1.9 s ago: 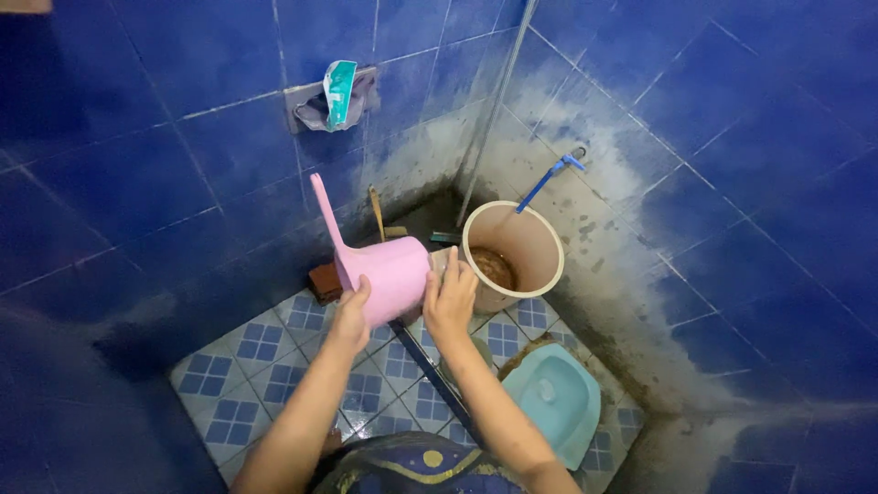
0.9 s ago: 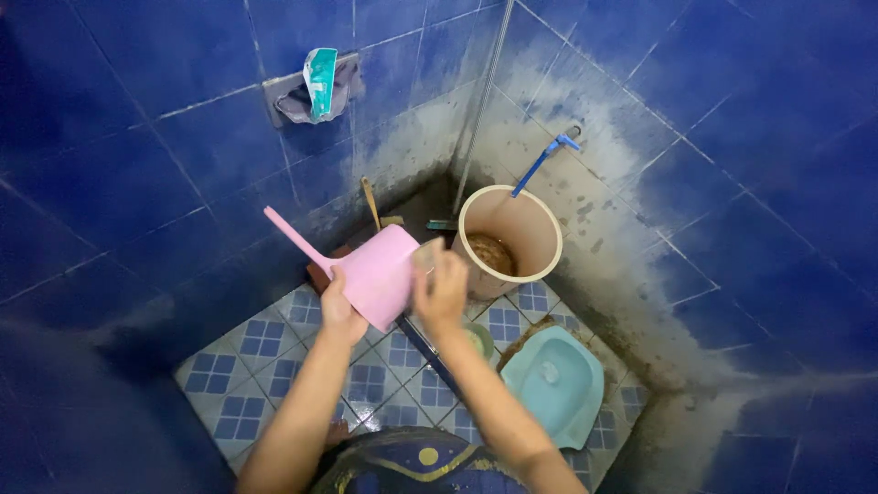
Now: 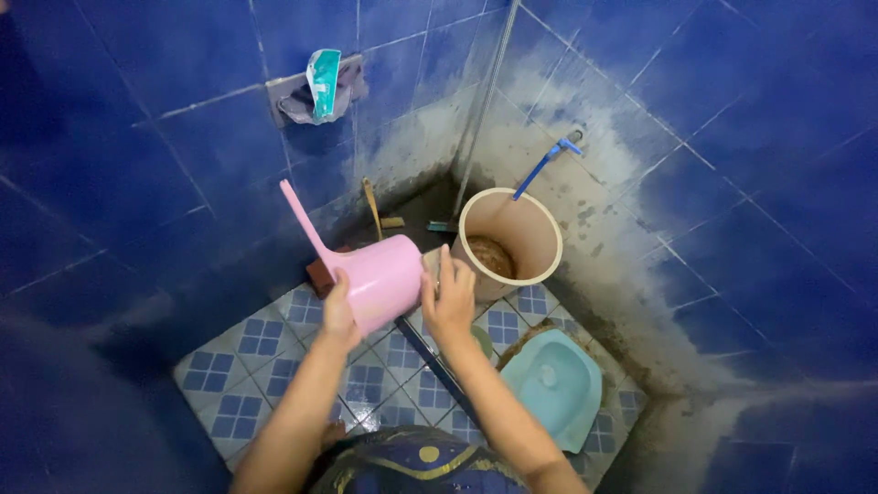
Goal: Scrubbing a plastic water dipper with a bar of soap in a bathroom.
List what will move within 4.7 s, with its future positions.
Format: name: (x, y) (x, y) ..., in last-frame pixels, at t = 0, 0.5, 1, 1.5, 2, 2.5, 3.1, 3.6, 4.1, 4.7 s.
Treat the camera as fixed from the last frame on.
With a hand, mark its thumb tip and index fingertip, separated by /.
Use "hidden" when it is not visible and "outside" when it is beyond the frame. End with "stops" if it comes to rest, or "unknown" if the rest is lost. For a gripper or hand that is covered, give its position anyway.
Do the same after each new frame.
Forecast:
pink plastic water dipper: (379, 281) (374, 293) (376, 276) (373, 275) (383, 271) (392, 273) (384, 292) (402, 266) (405, 262) (393, 272)
small hand scrub brush: (434, 265) (432, 264) (379, 292) (391, 290) (384, 302) (382, 315) (449, 253) (459, 251) (443, 269) (452, 261)
left hand: (339, 269)/(368, 260) (345, 259)/(380, 252) (375, 254)/(396, 243) (400, 271)/(413, 257) (394, 261)/(420, 254) (397, 260)/(424, 256) (358, 265)/(407, 259) (363, 252)/(385, 248) (370, 256)/(388, 248) (366, 258)/(380, 252)
right hand: (427, 273)/(446, 243) (434, 270)/(439, 250) (377, 309)/(385, 271) (386, 303)/(391, 270) (377, 316)/(383, 289) (383, 319)/(388, 295) (441, 259)/(463, 232) (439, 263)/(459, 234) (430, 277)/(444, 251) (443, 271)/(458, 240)

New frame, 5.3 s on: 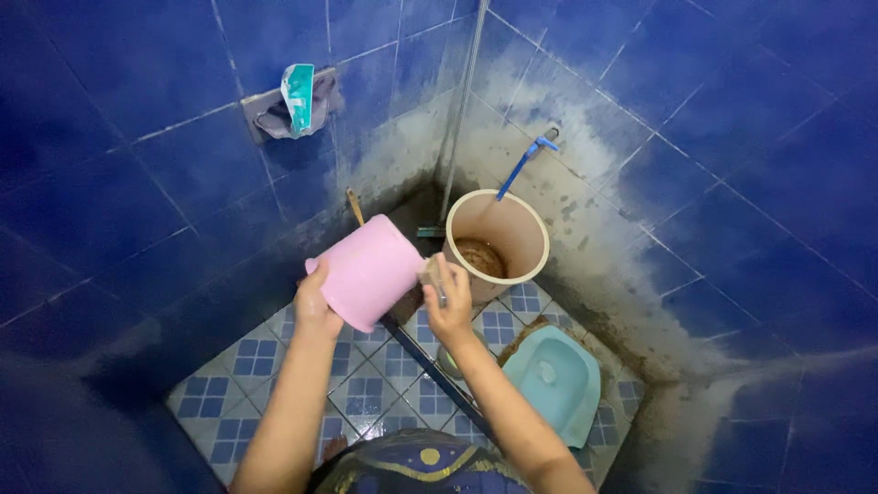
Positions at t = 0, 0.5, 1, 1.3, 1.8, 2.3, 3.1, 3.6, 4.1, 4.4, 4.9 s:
pink plastic water dipper: (369, 272) (381, 266) (384, 268) (379, 253) (388, 255) (391, 251) (389, 288) (368, 279) (359, 282) (365, 283) (367, 280)
small hand scrub brush: (434, 273) (432, 281) (442, 244) (383, 283) (420, 282) (428, 273) (451, 275) (433, 253) (405, 255) (421, 254) (403, 273)
left hand: (324, 258)/(341, 251) (328, 261)/(376, 242) (337, 261)/(365, 246) (338, 263)/(369, 257) (332, 259)/(359, 243) (335, 255)/(366, 241) (335, 257)/(348, 261) (306, 262)/(325, 267) (301, 267)/(319, 271) (306, 268)/(323, 274) (312, 260)/(330, 265)
right hand: (425, 285)/(438, 254) (439, 267)/(441, 244) (437, 250)/(452, 221) (369, 302)/(374, 269) (414, 286)/(421, 264) (420, 279)/(428, 257) (461, 257)/(458, 235) (418, 268)/(431, 251) (398, 259)/(413, 244) (405, 263)/(415, 250) (402, 270)/(409, 259)

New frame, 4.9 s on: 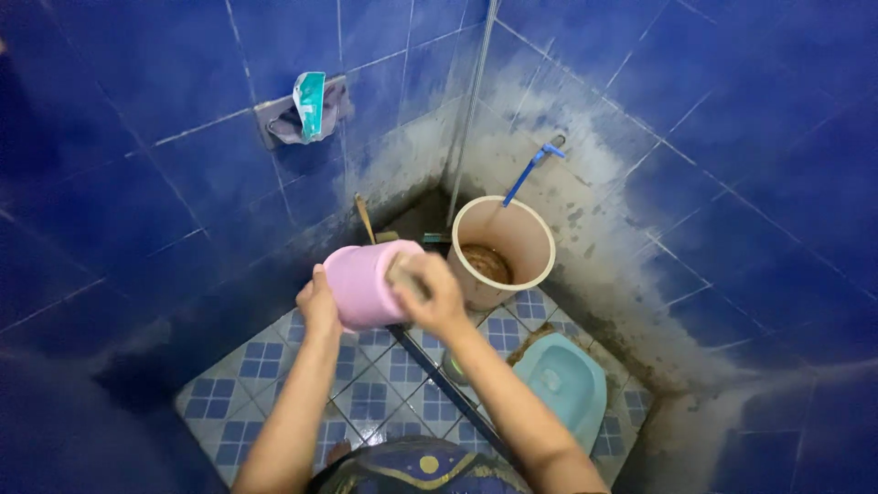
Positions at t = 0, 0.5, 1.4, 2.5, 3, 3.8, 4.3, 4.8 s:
pink plastic water dipper: (372, 284) (377, 282) (374, 286) (374, 288) (388, 290) (377, 290) (381, 284) (384, 281)
small hand scrub brush: (407, 277) (435, 255) (404, 289) (405, 284) (443, 248) (420, 283) (432, 270) (441, 263)
right hand: (406, 274)/(413, 264) (414, 271)/(426, 257) (388, 309)/(402, 281) (390, 300)/(406, 275) (421, 255)/(437, 237) (408, 285)/(424, 262) (409, 292)/(420, 268) (428, 262)/(442, 244)

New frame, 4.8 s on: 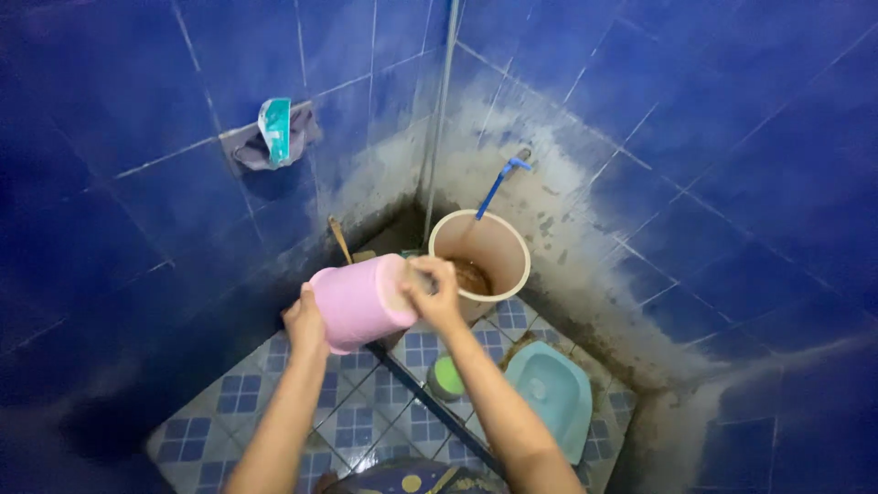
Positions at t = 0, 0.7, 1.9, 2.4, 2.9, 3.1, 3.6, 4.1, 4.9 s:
pink plastic water dipper: (362, 302) (374, 268) (376, 267) (369, 266) (380, 271) (372, 275) (370, 274) (383, 275) (377, 282)
small hand scrub brush: (417, 280) (438, 246) (424, 273) (437, 274) (443, 240) (434, 250) (421, 262) (415, 288) (420, 254)
left hand: (306, 281)/(322, 284) (314, 249)/(331, 252) (324, 243)/(340, 248) (311, 250)/(327, 252) (318, 251)/(336, 256) (310, 249)/(331, 252) (317, 249)/(336, 259) (335, 250)/(349, 264) (326, 257)/(341, 263)
right hand: (404, 280)/(417, 261) (416, 257)/(433, 235) (413, 270)/(424, 254) (413, 285)/(426, 270) (427, 244)/(439, 229) (416, 254)/(435, 233) (404, 258)/(423, 240) (397, 290)/(417, 269) (405, 256)/(420, 235)

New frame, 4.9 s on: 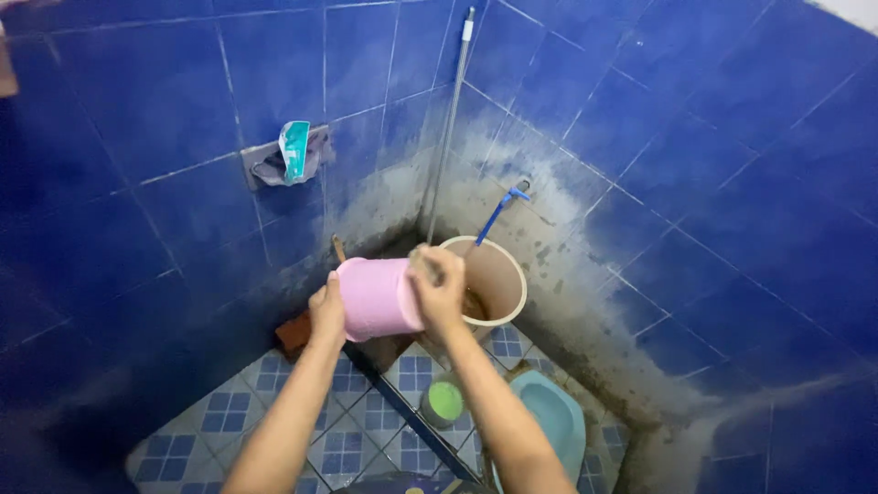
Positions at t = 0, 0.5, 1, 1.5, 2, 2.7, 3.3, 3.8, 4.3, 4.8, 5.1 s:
pink plastic water dipper: (380, 296) (373, 298) (368, 290) (369, 290) (371, 293) (371, 291) (383, 282) (401, 300) (393, 298) (389, 293) (374, 318)
small hand scrub brush: (425, 268) (404, 289) (397, 320) (411, 286) (415, 287) (404, 302) (433, 314) (440, 335) (442, 302) (439, 274) (399, 314)
left hand: (333, 271)/(346, 277) (328, 277)/(344, 280) (330, 262)/(329, 280) (316, 268)/(332, 275) (321, 269)/(339, 272) (323, 268)/(339, 273) (330, 273)/(352, 269) (348, 283)/(367, 279) (354, 264)/(368, 267) (346, 269)/(362, 269) (334, 300)/(346, 305)
right hand: (412, 268)/(426, 249) (395, 291)/(411, 267) (385, 321)/(395, 298) (404, 281)/(415, 266) (391, 298)/(406, 274) (394, 298)/(410, 279) (457, 287)/(430, 288) (437, 290)/(425, 285) (443, 272)/(443, 266) (424, 281)/(451, 249) (385, 324)/(402, 287)

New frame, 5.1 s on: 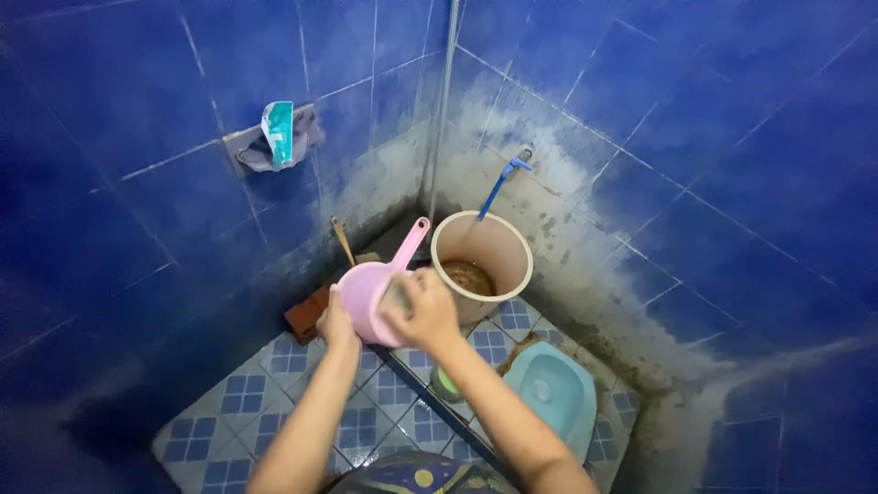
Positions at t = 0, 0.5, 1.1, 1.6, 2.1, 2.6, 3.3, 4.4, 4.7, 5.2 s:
pink plastic water dipper: (376, 299) (383, 298) (388, 290) (370, 289) (371, 291) (376, 287) (375, 293) (390, 276) (389, 273) (380, 262)
small hand scrub brush: (397, 298) (422, 272) (375, 312) (387, 294) (426, 288) (427, 277) (406, 309) (431, 327) (436, 282) (384, 319)
left hand: (334, 284)/(347, 287) (334, 283)/(345, 285) (343, 281)/(359, 287) (328, 275)/(343, 279) (318, 269)/(334, 271) (324, 263)/(343, 270) (348, 254)/(335, 285) (335, 246)/(347, 265) (355, 279)/(369, 268) (353, 283)/(369, 274)
right hand: (382, 308)/(397, 270) (398, 287)/(414, 254) (366, 324)/(380, 285) (369, 303)/(385, 271) (408, 295)/(425, 263) (402, 288)/(421, 259) (390, 313)/(413, 280) (443, 279)/(427, 269) (429, 281)/(448, 260) (366, 331)/(391, 296)

